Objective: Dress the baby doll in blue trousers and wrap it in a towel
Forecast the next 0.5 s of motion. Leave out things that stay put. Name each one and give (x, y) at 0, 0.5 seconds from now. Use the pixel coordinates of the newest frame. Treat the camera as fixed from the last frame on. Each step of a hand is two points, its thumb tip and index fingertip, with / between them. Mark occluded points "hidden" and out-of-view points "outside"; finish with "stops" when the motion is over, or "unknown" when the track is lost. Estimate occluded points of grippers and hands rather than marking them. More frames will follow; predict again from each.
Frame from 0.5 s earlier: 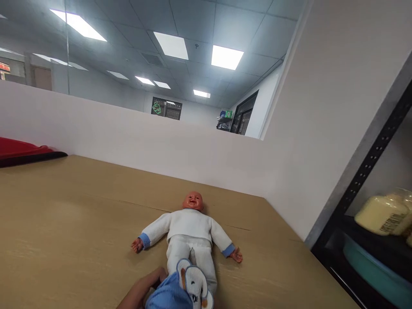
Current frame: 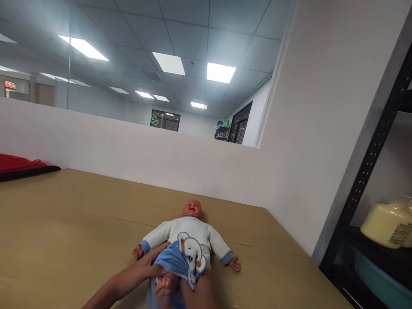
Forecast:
left hand: (163, 270)/(173, 246) (161, 277)/(180, 256)

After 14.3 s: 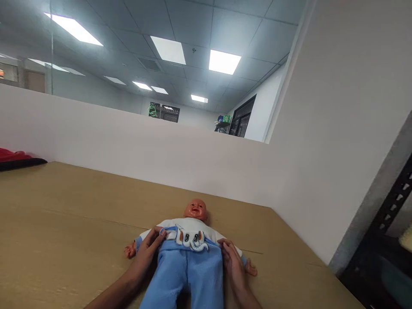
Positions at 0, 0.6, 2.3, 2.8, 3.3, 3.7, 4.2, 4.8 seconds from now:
baby doll in white clothes: (191, 239) (183, 241) (182, 244) (181, 244) (176, 244) (178, 245) (181, 245) (175, 241)
blue trousers with elephant bib: (187, 266) (178, 264) (167, 262) (167, 260) (170, 263) (170, 262) (170, 264) (159, 258)
left hand: (169, 232)/(169, 237) (164, 232)/(167, 236) (157, 237)/(150, 243) (151, 236)/(155, 233) (140, 237)/(137, 239) (139, 239)/(137, 240) (155, 235)/(163, 226) (206, 273)/(210, 275)

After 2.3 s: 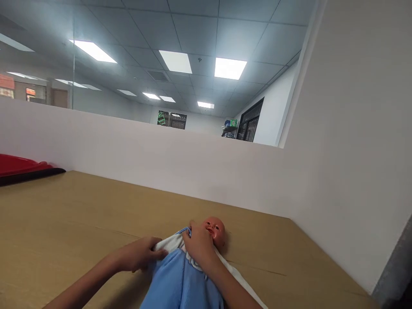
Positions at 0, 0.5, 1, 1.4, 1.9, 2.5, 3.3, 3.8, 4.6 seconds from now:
baby doll in white clothes: (196, 262) (194, 262) (189, 261) (192, 263) (195, 263) (189, 259) (184, 259) (182, 258) (186, 264)
blue trousers with elephant bib: (180, 282) (180, 279) (184, 283) (184, 284) (184, 286) (172, 278) (174, 282) (178, 288) (184, 290)
left hand: (170, 255)/(162, 259) (163, 253)/(167, 249) (151, 252)/(149, 255) (150, 255)/(148, 255) (167, 251)/(174, 241) (225, 300)/(229, 303) (238, 273)/(233, 272) (223, 263)/(220, 267) (212, 243)/(212, 247)
right hand: (188, 232)/(187, 234) (179, 227)/(182, 228) (192, 235)/(192, 238) (210, 254)/(206, 255) outside/(239, 285) (260, 291)/(265, 274) (224, 293)/(227, 268) (239, 273)/(229, 274) (220, 259)/(215, 259)

